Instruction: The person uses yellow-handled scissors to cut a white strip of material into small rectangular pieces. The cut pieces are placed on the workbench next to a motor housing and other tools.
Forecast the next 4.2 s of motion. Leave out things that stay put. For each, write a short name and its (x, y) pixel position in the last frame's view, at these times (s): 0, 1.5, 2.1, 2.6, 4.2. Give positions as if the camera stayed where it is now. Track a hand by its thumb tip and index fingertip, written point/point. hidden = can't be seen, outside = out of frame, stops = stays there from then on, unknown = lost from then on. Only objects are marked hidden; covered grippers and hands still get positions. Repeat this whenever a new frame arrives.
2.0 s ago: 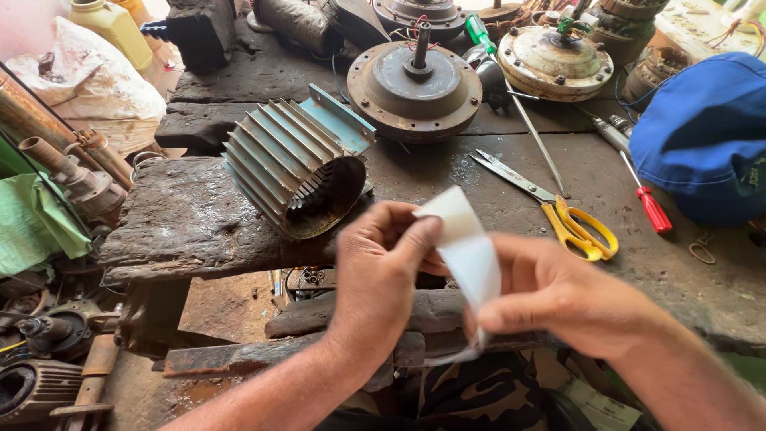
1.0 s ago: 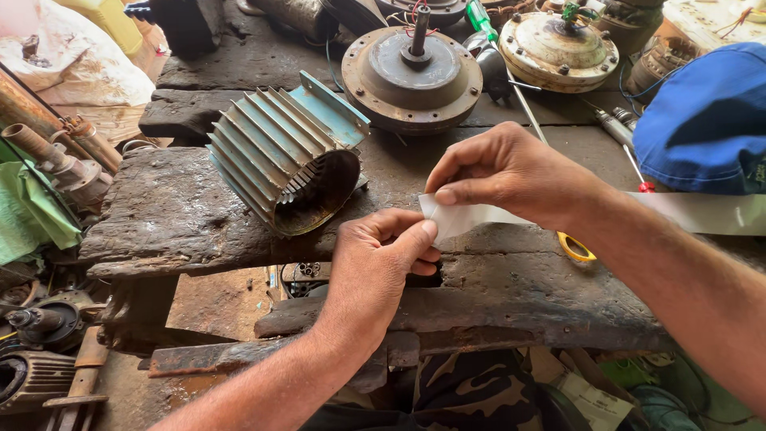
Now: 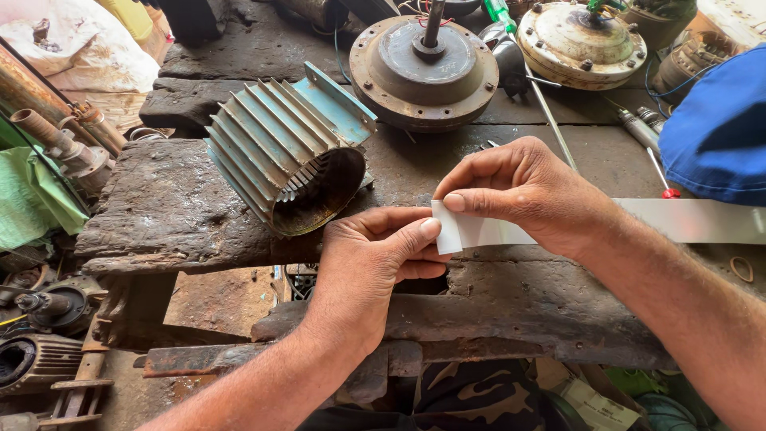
yellow-handled scissors: (548, 206) (548, 206) (548, 206) (571, 246) hidden
long white strip: (604, 220) (652, 265) (648, 366) (691, 424) outside
small white rectangular template: (446, 227) (467, 274) (440, 353) (425, 404) outside
left hand: (435, 220)/(443, 216) (462, 270)/(463, 259) (431, 354)/(435, 331) (412, 410)/(416, 380) outside
right hand: (456, 206)/(443, 205) (470, 250)/(456, 248) (657, 303)/(648, 295) (673, 401)/(680, 361) unknown

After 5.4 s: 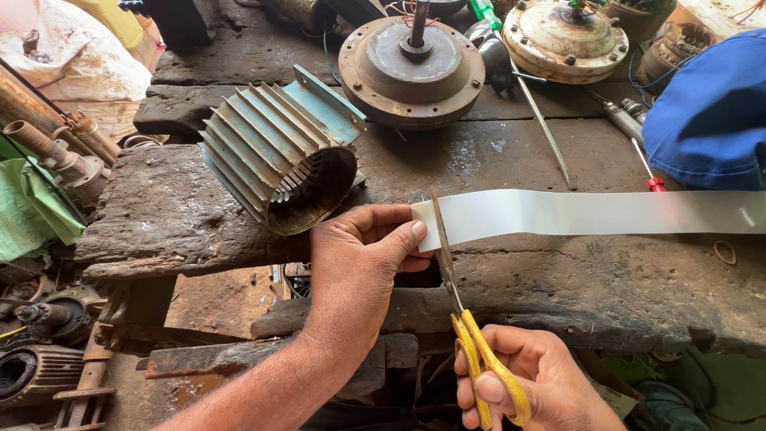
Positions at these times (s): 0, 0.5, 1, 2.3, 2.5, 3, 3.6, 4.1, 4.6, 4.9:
yellow-handled scissors: (458, 305) (458, 309) (448, 314) (459, 303) (464, 302) (534, 282) (608, 233) (596, 198) (625, 208) (625, 208)
long white strip: (589, 212) (584, 214) (578, 218) (593, 226) (599, 231) (642, 253) (642, 253) (642, 253) (687, 279) (688, 283)
small white rectangular template: (426, 226) (423, 230) (415, 236) (432, 249) (440, 251) (439, 234) (444, 229) (476, 258) (467, 248) (473, 267)
small white rectangular piece: hidden hidden hidden hidden hidden (452, 227) (485, 265) (485, 265) (485, 250) (501, 259)
left hand: (421, 224)/(422, 215) (417, 226)/(418, 216) (411, 235)/(413, 225) (428, 246)/(431, 239) (433, 248)/(434, 240) (437, 226)/(430, 215) (438, 232)/(435, 211) (471, 257)/(471, 254) (463, 246)/(454, 245) (464, 259)/(461, 257)
right hand: (487, 373)/(463, 362) (483, 375)/(468, 369) (465, 382)/(459, 373) (474, 363)/(469, 362) (477, 361)/(473, 359) (535, 349)/(519, 334) (617, 302)/(634, 269) (616, 244)/(607, 221) (559, 387)/(548, 291) (530, 380)/(537, 282)

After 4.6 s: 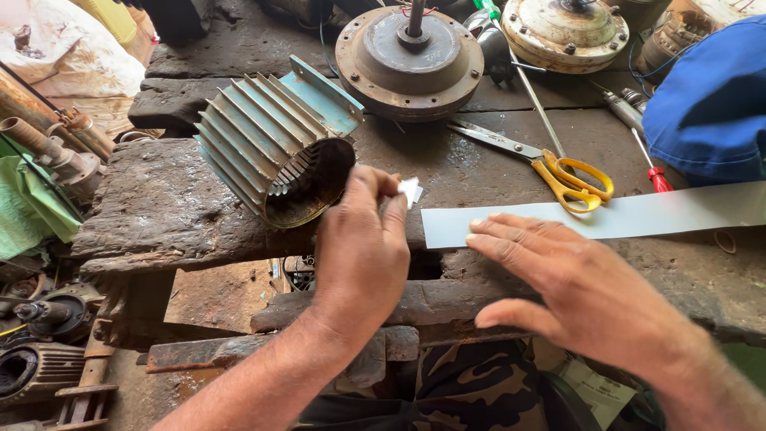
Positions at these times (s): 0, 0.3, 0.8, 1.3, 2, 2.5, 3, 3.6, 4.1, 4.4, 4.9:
long white strip: (596, 219) (594, 222) (601, 231) (617, 226) (622, 228) (621, 231) (614, 227) (606, 228) (612, 232) (619, 236) (607, 233)
small white rectangular template: (405, 195) (412, 214) (415, 202) (437, 210) (450, 223) (460, 233) (460, 234) (455, 235) (460, 239) (460, 246) (443, 230)
left hand: (400, 193)/(394, 193) (403, 205)/(402, 205) (410, 195)/(406, 198) (428, 199)/(430, 204) (448, 220)/(434, 161) (452, 228)/(456, 216) (452, 227)/(455, 211) (447, 227)/(450, 211) (453, 234)/(455, 216) (455, 239)/(457, 222) (439, 225)/(437, 209)
right hand: (481, 315)/(479, 235) (458, 310)/(466, 225) (448, 262)/(452, 230) (494, 229)/(499, 209) (463, 224)/(458, 204) (477, 218)/(473, 213) (473, 218)/(467, 210) (469, 222)/(463, 211) (474, 225)/(466, 212) (480, 232)/(473, 218) (586, 202)/(594, 171)

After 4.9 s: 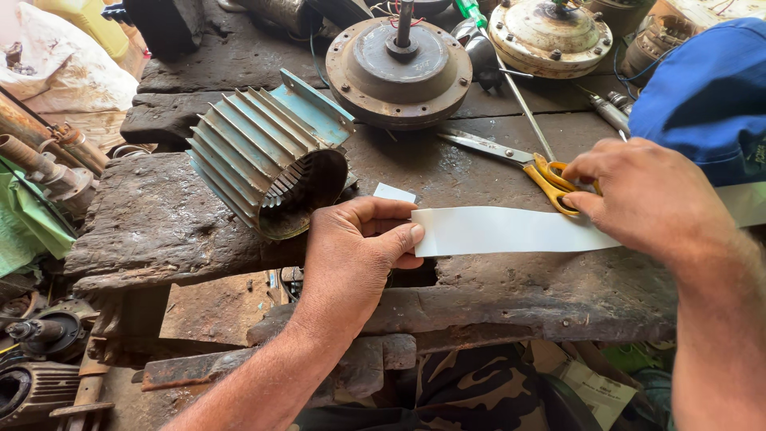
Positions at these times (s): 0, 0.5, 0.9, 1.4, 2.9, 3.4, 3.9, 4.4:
yellow-handled scissors: (529, 162) (629, 151) (490, 369) (466, 311) (449, 300) (454, 300) (459, 298) (467, 291)
long white strip: (580, 232) (583, 223) (591, 202) (593, 203) (577, 200) (586, 201) (594, 202) (606, 200)
small white rectangular template: (424, 232) (430, 232) (423, 225) (428, 228) (415, 231) (424, 235) (430, 236) (439, 237)
left hand: (420, 227)/(419, 211) (424, 226)/(424, 202) (418, 221)/(416, 195) (421, 225)/(420, 199) (412, 226)/(410, 205) (421, 230)/(418, 209) (427, 231)/(423, 212) (435, 232)/(432, 212)
right hand: (567, 203)/(575, 172) (628, 233)/(612, 195) (509, 422)/(498, 421) (485, 379)/(466, 373) (468, 361)/(457, 363) (470, 358)/(461, 361) (473, 358)/(469, 361) (481, 352)/(477, 356)

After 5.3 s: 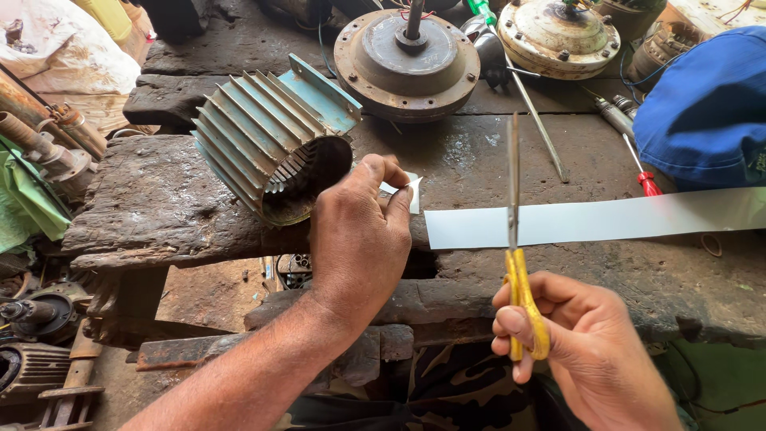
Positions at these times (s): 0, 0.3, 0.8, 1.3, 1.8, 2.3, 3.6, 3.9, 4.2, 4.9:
yellow-handled scissors: (513, 243) (558, 198) (484, 215) (492, 213) (440, 166) (441, 167) (475, 166) (482, 294) (456, 345) (429, 299)
long white strip: (596, 220) (596, 220) (576, 233) (579, 233) (574, 234) (564, 244) (546, 244) (535, 221) (531, 211) (534, 208)
small white rectangular template: (413, 196) (421, 211) (417, 250) (430, 249) (432, 247) (428, 254) (417, 252) (396, 231) (385, 222) (391, 225)
small white rectangular piece: (414, 192) (394, 196) stops
left hand: (404, 194)/(400, 192) (409, 204)/(411, 202) (407, 239)/(399, 247) (420, 239)/(415, 230) (428, 238)/(433, 229) (428, 251)/(429, 236) (413, 244)/(417, 235) (391, 227)/(395, 218) (377, 222)/(380, 210) (388, 220)/(392, 212)
right hand: (511, 313)/(502, 298) (519, 275)/(530, 240) (481, 290)/(489, 239) (476, 284)/(486, 239) (448, 240)/(449, 204) (442, 239)/(443, 214) (458, 223)/(463, 196) (496, 372)/(484, 341) (475, 400)/(464, 396) (444, 357)/(434, 351)

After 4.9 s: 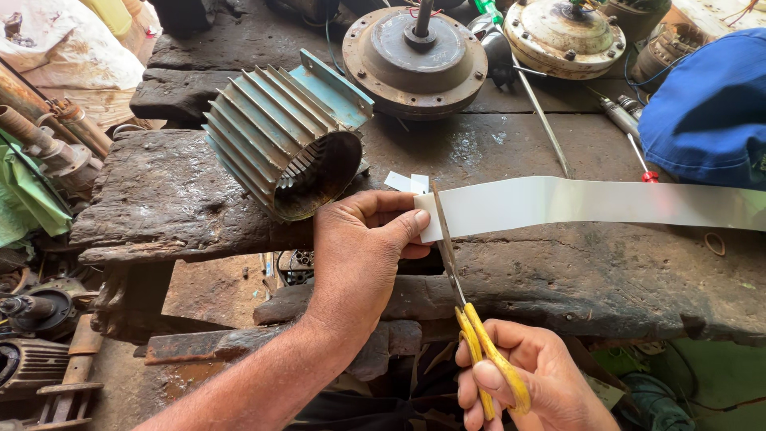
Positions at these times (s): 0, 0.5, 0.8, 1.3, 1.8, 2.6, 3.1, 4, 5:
yellow-handled scissors: (461, 299) (458, 300) (465, 289) (467, 276) (459, 261) (512, 233) (484, 200) (476, 153) (432, 149)
long white strip: (590, 201) (591, 199) (601, 199) (600, 196) (595, 191) (583, 214) (583, 218) (600, 223) (599, 247)
small white rectangular template: (427, 218) (427, 217) (434, 219) (438, 218) (435, 215) (419, 178) (398, 230) (424, 242) (430, 248)
left hand: (425, 212)/(428, 204) (426, 211)/(428, 203) (432, 212)/(434, 206) (433, 213)/(432, 205) (432, 209)/(427, 202) (413, 166)/(411, 163) (395, 222)/(384, 232) (423, 231)/(423, 217) (426, 237)/(425, 218)
right hand: (482, 363)/(465, 355) (475, 365)/(466, 359) (486, 352)/(470, 345) (485, 336)/(474, 336) (476, 319)/(467, 319) (512, 306)/(506, 290) (491, 262)/(508, 221) (467, 235)/(470, 195) (443, 226)/(439, 200)

